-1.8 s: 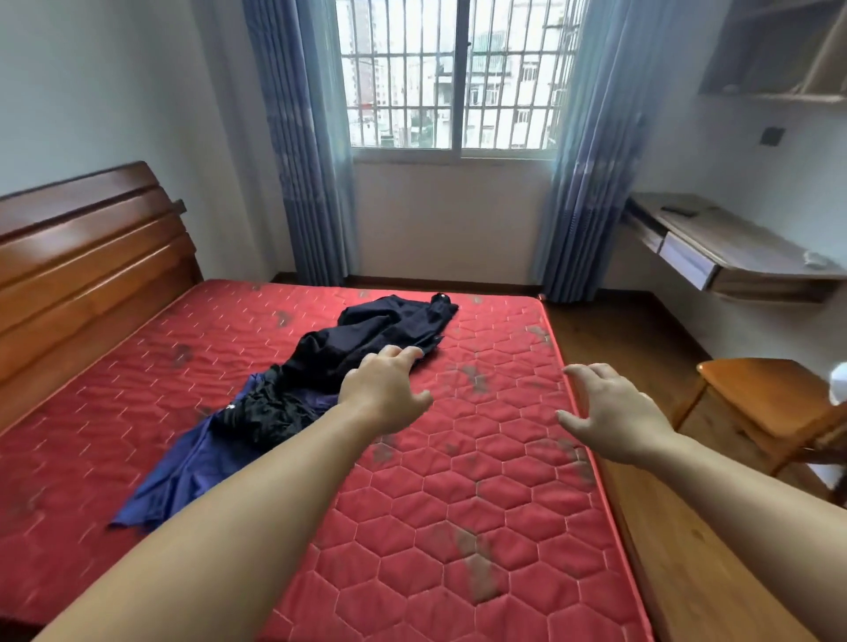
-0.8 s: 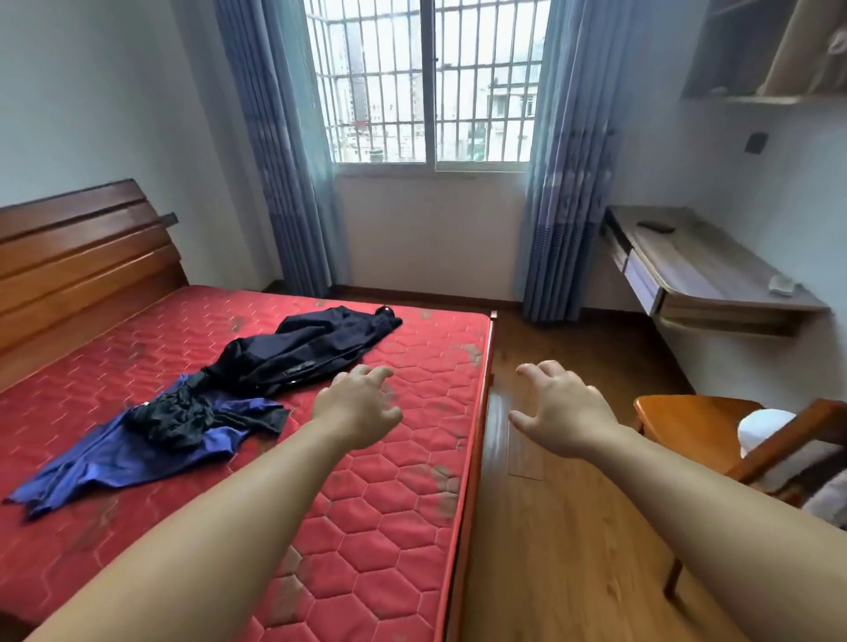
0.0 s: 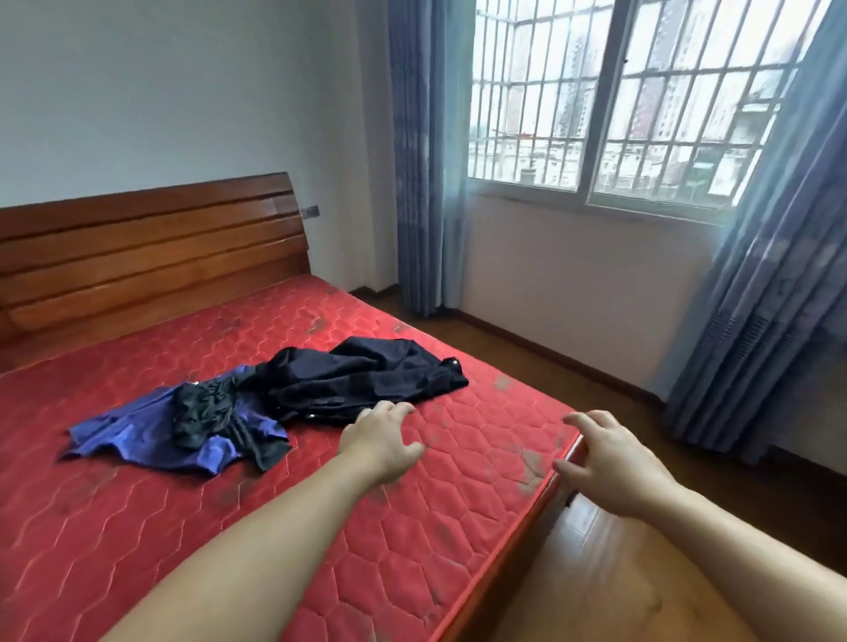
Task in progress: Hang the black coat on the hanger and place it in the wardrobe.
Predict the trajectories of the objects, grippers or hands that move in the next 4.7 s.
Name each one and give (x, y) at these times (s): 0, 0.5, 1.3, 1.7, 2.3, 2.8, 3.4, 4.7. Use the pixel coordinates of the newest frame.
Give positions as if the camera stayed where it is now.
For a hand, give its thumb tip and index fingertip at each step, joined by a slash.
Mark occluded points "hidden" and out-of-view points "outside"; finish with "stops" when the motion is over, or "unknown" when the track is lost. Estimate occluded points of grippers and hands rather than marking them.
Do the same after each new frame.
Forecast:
black coat: (364, 376) (364, 376) (364, 376) (364, 376) (396, 412) (417, 425) (367, 356) (399, 255)
left hand: (420, 442)/(414, 407) (398, 377)/(383, 358) (365, 393)/(350, 384) (354, 414)/(342, 405) (370, 424)/(355, 438) (394, 416)/(382, 419) (378, 289)/(365, 284) (417, 243)/(417, 246)
right hand: (549, 453)/(559, 408) (485, 365)/(478, 338) (404, 387)/(399, 377) (376, 417)/(373, 400) (416, 435)/(416, 433) (407, 420)/(422, 425) (371, 279)/(372, 277) (439, 94)/(441, 97)

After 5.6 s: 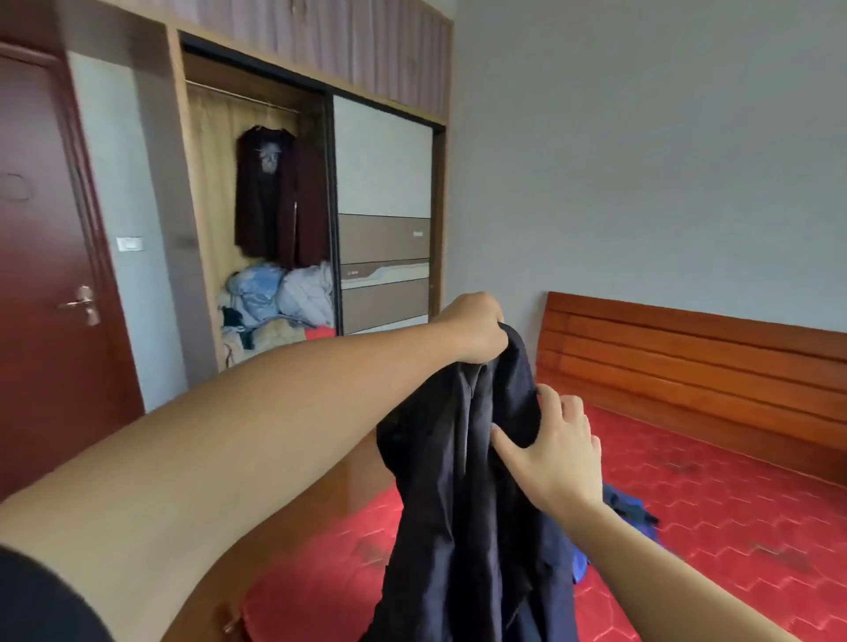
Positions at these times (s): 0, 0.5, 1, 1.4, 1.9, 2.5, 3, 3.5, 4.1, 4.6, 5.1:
black coat: (470, 496) (295, 429) (191, 375) (127, 344) (82, 294) (106, 285) (208, 264) (264, 246) (270, 226) (260, 206) (243, 193)
left hand: (478, 339)/(483, 346) (270, 324)/(254, 321) (79, 325)/(99, 325) (46, 282)/(26, 283) (17, 265)/(2, 264) (68, 250)/(64, 259) (179, 222)/(179, 230) (238, 209)/(238, 216) (252, 195)/(249, 202) (235, 172)/(234, 177) (242, 186)/(238, 184)
right hand: (494, 428)/(531, 393) (378, 306)/(385, 302) (255, 248)/(263, 246) (218, 281)/(223, 282) (156, 265)/(158, 265) (160, 250)/(169, 248) (228, 245)/(232, 250) (264, 221)/(262, 227) (277, 192)/(276, 194) (264, 191)/(262, 196) (237, 162)/(234, 167)

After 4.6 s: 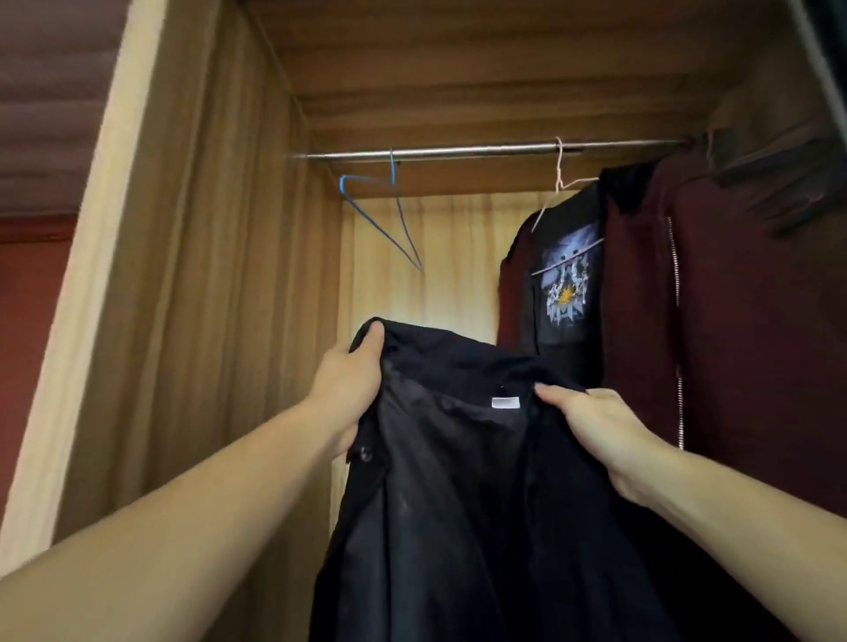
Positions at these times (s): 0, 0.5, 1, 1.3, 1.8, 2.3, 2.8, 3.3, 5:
black coat: (470, 496) (409, 416) (356, 368) (345, 349) (349, 352) (364, 372) (394, 441) (380, 636) hidden
blue wire hanger: (386, 212) (386, 212) (386, 212) (386, 227) (427, 170) (463, 303) (503, 412) (509, 550) outside
left hand: (383, 317)/(393, 343) (428, 378)/(423, 371) (342, 323)/(344, 327) (330, 301)/(330, 307) (339, 312)/(337, 317) (354, 334)/(351, 339) (402, 348)/(395, 350) (405, 417)/(368, 395) unknown
right hand: (531, 386)/(525, 413) (425, 285)/(421, 308) (339, 213)/(366, 204) (330, 181)/(332, 194) (412, 174)/(406, 192) (442, 323)/(436, 338) (457, 369)/(477, 382) (433, 455)/(454, 456) unknown

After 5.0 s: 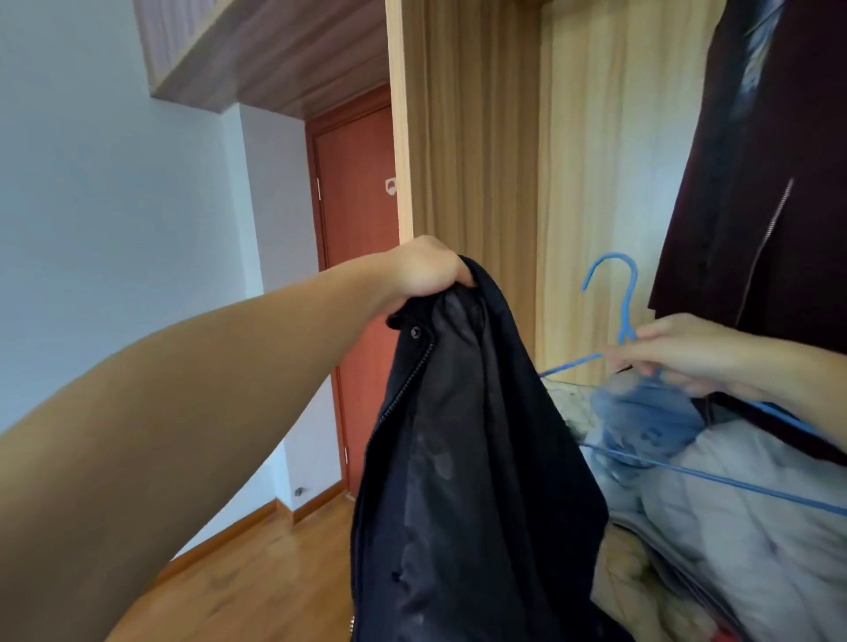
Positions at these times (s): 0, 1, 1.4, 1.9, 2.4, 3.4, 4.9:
black coat: (470, 477) (367, 512) (390, 506) (430, 506) (418, 506) (384, 445) (407, 450)
blue wire hanger: (648, 404) (557, 416) (553, 385) (553, 390) (569, 384) (479, 241) (406, 285)
left hand: (468, 286)/(466, 296) (365, 316)/(364, 323) (365, 318)/(383, 318) (445, 314)/(462, 321) (466, 329)/(482, 338) (412, 198)/(388, 234) (336, 251)/(331, 271)
right hand: (604, 361)/(632, 382) (505, 352)/(513, 382) (508, 333)/(517, 360) (504, 300)/(500, 326) (529, 292)/(520, 315) (502, 424)/(500, 423) (491, 237)/(498, 253)

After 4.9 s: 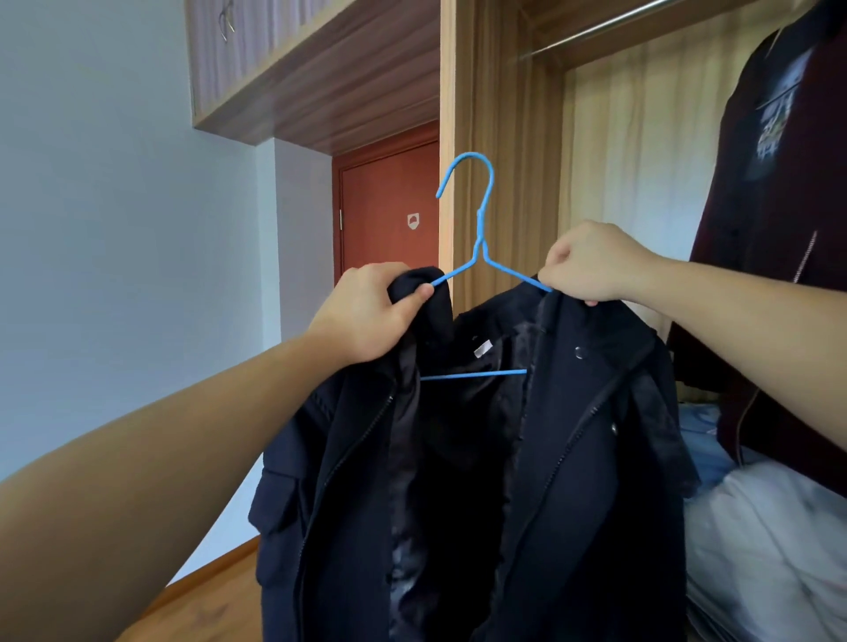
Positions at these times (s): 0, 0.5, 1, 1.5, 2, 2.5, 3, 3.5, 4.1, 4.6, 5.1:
black coat: (476, 470) (474, 457) (459, 459) (484, 488) (522, 497) (545, 507) (548, 508) (509, 473) (591, 371) (740, 262) (745, 193)
blue wire hanger: (479, 315) (466, 306) (463, 316) (496, 344) (504, 343) (541, 354) (523, 347) (487, 303) (570, 231) (705, 85) (712, 72)
left hand: (421, 281)/(412, 299) (423, 274)/(420, 288) (403, 274)/(395, 288) (377, 303)/(358, 335) (367, 333)/(340, 358) (380, 356)/(369, 394) (453, 336)/(425, 360) (458, 256)/(461, 277) (512, 251)/(512, 215) (781, 160)/(797, 192) (757, 192)/(737, 142)
right hand: (557, 275)/(559, 290) (519, 242)/(520, 262) (520, 307)/(528, 312) (463, 286)/(500, 318) (464, 290)/(509, 304) (495, 294)/(546, 318) (473, 285)/(514, 313) (621, 346)/(616, 355) (699, 211)/(709, 248) (799, 61)/(795, 77) (755, 56)/(755, 65)

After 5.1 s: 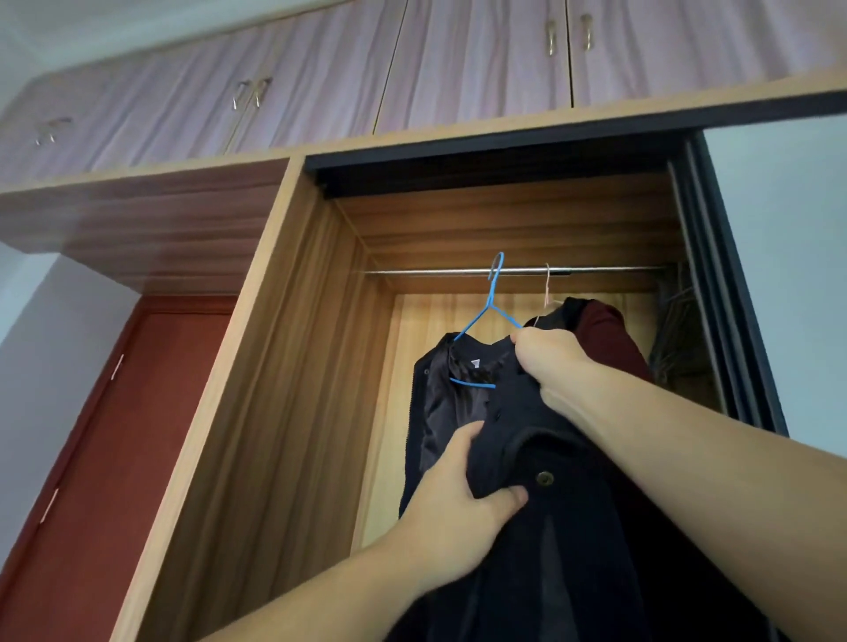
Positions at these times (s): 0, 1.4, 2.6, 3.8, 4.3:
black coat: (516, 477) (420, 400) (394, 402) (368, 420) (365, 466)
blue wire hanger: (484, 342) (434, 308) (398, 324) (389, 302) (389, 302)
left hand: (525, 488)/(505, 421) (420, 381)/(417, 371) (388, 384)/(386, 378) (355, 359)/(358, 362) (363, 406)/(342, 381)
right hand: (515, 340)/(517, 346) (442, 311)/(443, 314) (392, 319)/(395, 325) (365, 325)/(382, 312) (374, 393)/(392, 378)

